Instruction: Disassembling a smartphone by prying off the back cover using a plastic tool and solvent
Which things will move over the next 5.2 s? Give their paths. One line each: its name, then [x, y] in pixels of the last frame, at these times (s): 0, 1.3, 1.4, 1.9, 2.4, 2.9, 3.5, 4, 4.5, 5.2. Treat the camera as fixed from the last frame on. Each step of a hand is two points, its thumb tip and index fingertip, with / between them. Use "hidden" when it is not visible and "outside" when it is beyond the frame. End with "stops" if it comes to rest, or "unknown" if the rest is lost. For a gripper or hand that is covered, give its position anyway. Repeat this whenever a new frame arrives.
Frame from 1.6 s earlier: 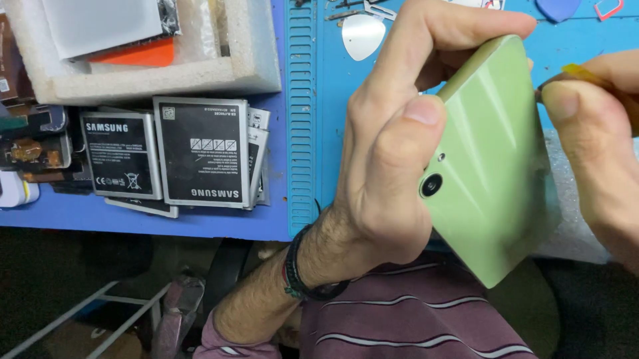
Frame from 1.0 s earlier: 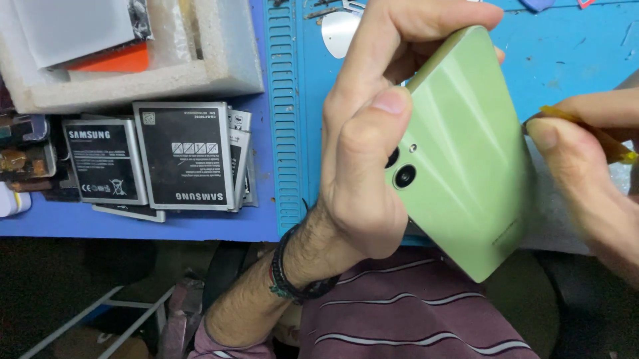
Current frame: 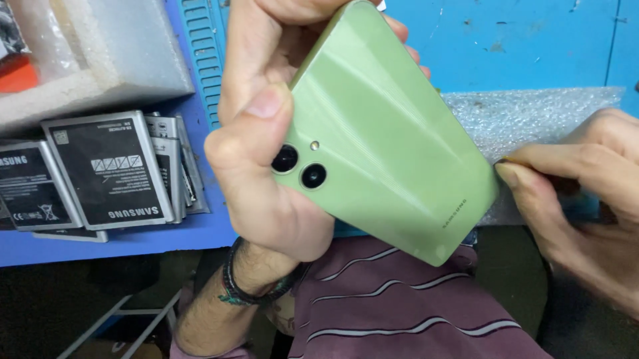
left hand: [305, 85]/[381, 3] [265, 101]/[341, 16] [261, 104]/[339, 12] [257, 98]/[336, 12] [245, 115]/outside [214, 118]/outside [241, 123]/outside [254, 120]/outside [261, 92]/outside [374, 176]/[333, 62]
right hand: [511, 164]/[506, 153] [519, 159]/[508, 153] [520, 156]/[507, 152] [518, 141]/[522, 141] [502, 101]/[496, 155] [494, 63]/[496, 70] [459, 4]/[455, 35] outside/[459, 24] [620, 86]/outside outside

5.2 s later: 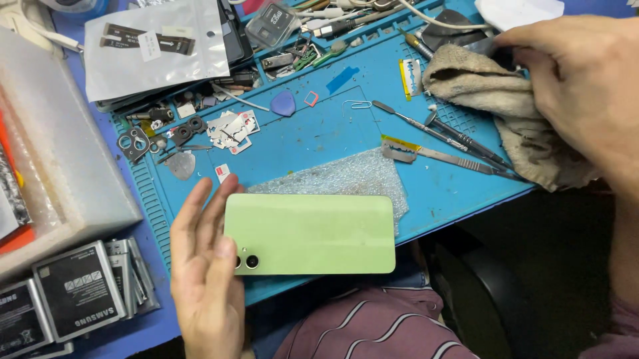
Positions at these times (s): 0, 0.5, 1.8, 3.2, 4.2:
left hand: [224, 240]/[205, 186] [217, 295]/[167, 279] outside [275, 253]/[232, 188] [256, 255]/[227, 194]
right hand: [520, 47]/[499, 40] [502, 18]/outside outside [375, 217]/[365, 194] [407, 215]/[389, 193]

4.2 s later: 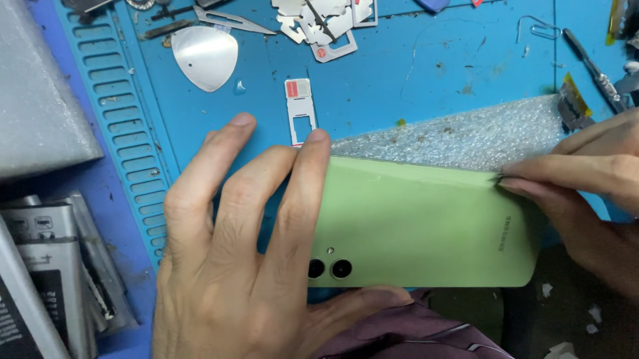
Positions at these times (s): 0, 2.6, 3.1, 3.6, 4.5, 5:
left hand: [391, 283]/[308, 135] [372, 265]/[315, 128] [411, 265]/[326, 109] [410, 289]/[300, 140] [406, 272]/[297, 144] [393, 279]/[315, 137]

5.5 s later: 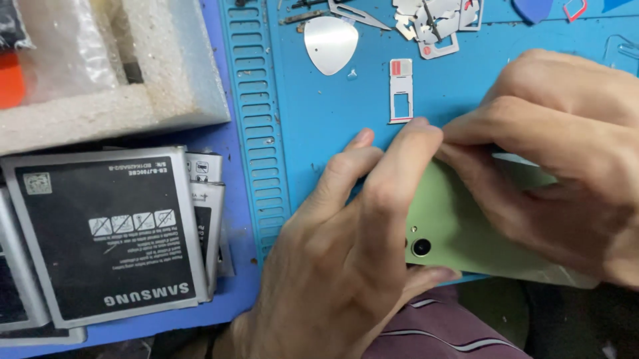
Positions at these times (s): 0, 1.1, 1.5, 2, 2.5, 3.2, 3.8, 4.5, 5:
left hand: [460, 252]/[419, 146] [460, 261]/[405, 165] [460, 274]/[403, 209] [475, 248]/[416, 199] [468, 259]/[411, 194] [461, 271]/[421, 204] [459, 256]/[412, 212] [448, 276]/[416, 197] [476, 266]/[432, 206]
right hand: [434, 131]/[435, 141] [607, 202]/[588, 179] [567, 176]/[555, 167] [491, 146]/[485, 146] [522, 168]/[522, 162] [570, 170]/[558, 173] [526, 169]/[519, 158] unknown

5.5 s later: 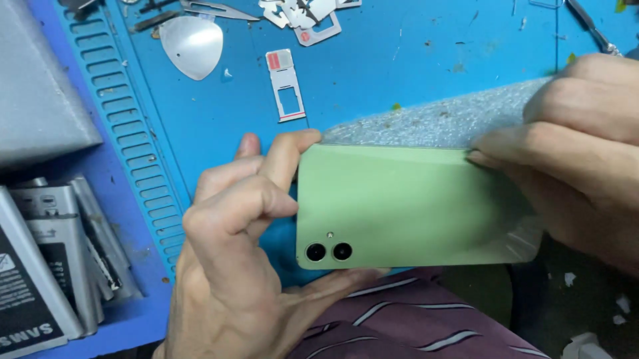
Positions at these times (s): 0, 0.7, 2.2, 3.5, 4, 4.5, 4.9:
left hand: [384, 266]/[282, 214] [384, 273]/[296, 225] [392, 262]/[279, 157] unknown
right hand: [476, 140]/[482, 142] [415, 138]/[425, 140] [445, 146]/[437, 150] [462, 201]/[456, 157] [457, 137]/[455, 125] [424, 114]/[444, 112] [422, 93]/[434, 104]

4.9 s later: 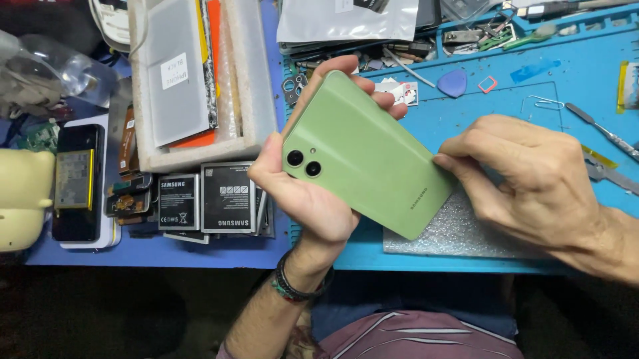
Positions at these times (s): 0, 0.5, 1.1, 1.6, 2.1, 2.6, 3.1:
left hand: [276, 133]/[350, 64] [281, 133]/[362, 66] [299, 140]/[389, 60] [300, 140]/[391, 60] [306, 140]/[390, 56] [305, 135]/[394, 61] [294, 145]/[369, 69]
right hand: [441, 152]/[446, 157] [411, 114]/[413, 121] [416, 87]/[420, 101] [409, 68]/[413, 84] [394, 49]/[392, 64] [400, 52]/[416, 74] [438, 133]/[442, 144]

